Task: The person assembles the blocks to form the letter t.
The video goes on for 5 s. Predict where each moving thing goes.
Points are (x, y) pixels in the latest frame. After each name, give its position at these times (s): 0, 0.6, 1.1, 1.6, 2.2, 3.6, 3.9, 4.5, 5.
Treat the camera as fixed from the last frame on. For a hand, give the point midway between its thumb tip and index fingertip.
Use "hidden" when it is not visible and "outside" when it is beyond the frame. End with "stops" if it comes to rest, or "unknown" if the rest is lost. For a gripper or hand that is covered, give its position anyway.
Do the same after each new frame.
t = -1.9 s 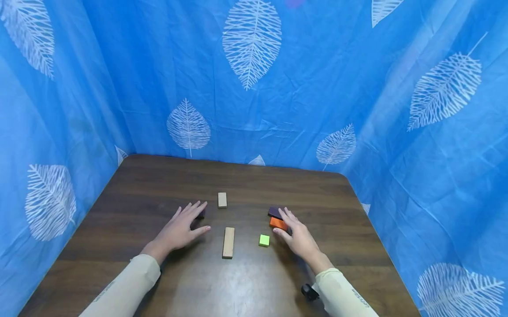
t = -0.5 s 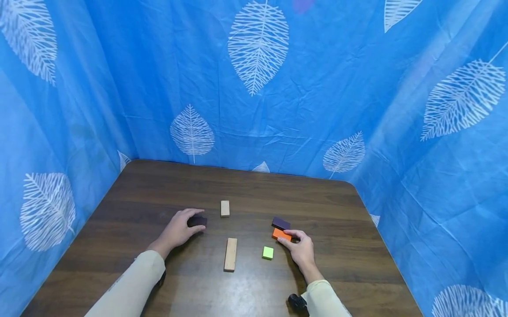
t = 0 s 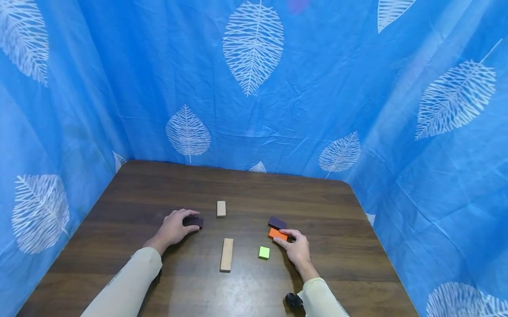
dark purple rectangular block: (194, 222) (194, 224) (194, 224) (199, 224) (216, 230) (221, 234) stops
left hand: (199, 221) (198, 224) (199, 225) (204, 225) (221, 231) (229, 238) stops
right hand: (279, 236) (279, 235) (279, 236) (279, 236) (279, 236) (279, 236) (279, 236) (286, 229) (281, 221)

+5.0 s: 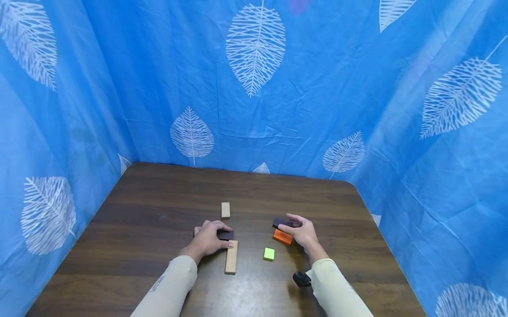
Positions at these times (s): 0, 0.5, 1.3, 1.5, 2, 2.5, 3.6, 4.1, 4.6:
dark purple rectangular block: (282, 224) (281, 223) (282, 223) (282, 223) (282, 224) (281, 224) (263, 224) (250, 231) (242, 236)
right hand: (285, 222) (282, 224) (282, 224) (282, 225) (282, 226) (282, 226) (264, 225) (251, 232) (243, 237)

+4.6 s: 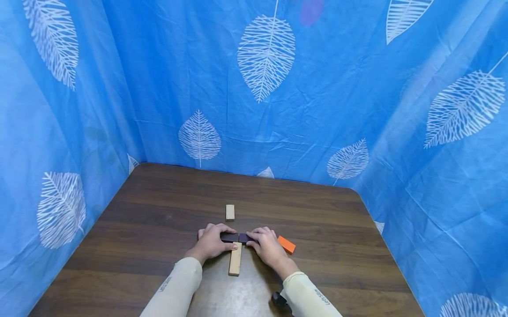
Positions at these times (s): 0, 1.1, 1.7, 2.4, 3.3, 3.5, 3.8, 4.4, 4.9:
short light wooden block: (230, 212) (230, 212) (230, 212) (230, 212) (230, 212) (230, 212) (231, 212) (231, 214) (237, 221)
left hand: (238, 241) (238, 241) (239, 242) (235, 229) (233, 212) (233, 211) (233, 211) (233, 214) (239, 222)
right hand: (247, 239) (241, 246) stops

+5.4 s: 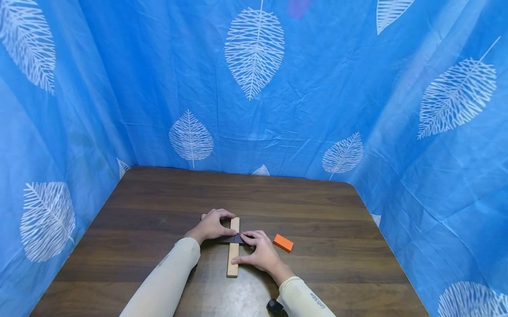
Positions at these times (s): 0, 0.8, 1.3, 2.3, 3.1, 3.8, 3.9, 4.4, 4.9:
lime green cube: hidden hidden hidden hidden (272, 255) (271, 256) (271, 256) (264, 261) (240, 284)
left hand: (237, 226) (238, 232) (238, 242) stops
right hand: (237, 249) (238, 248) (238, 248) (245, 241) (265, 249) (270, 258) (270, 258) (261, 264) (237, 289)

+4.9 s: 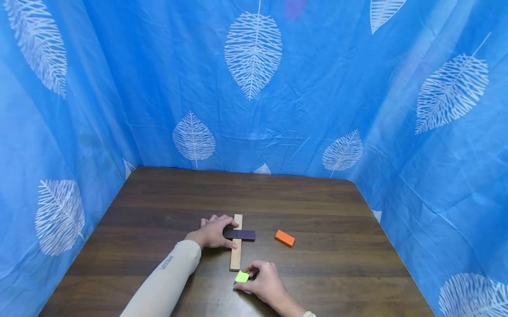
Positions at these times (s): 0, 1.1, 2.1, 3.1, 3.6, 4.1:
orange rectangular block: (285, 238) (285, 238) (285, 238) (284, 237) (284, 238) (272, 249)
right hand: (240, 282) (232, 285) (282, 236) (283, 239) (282, 240) (270, 251)

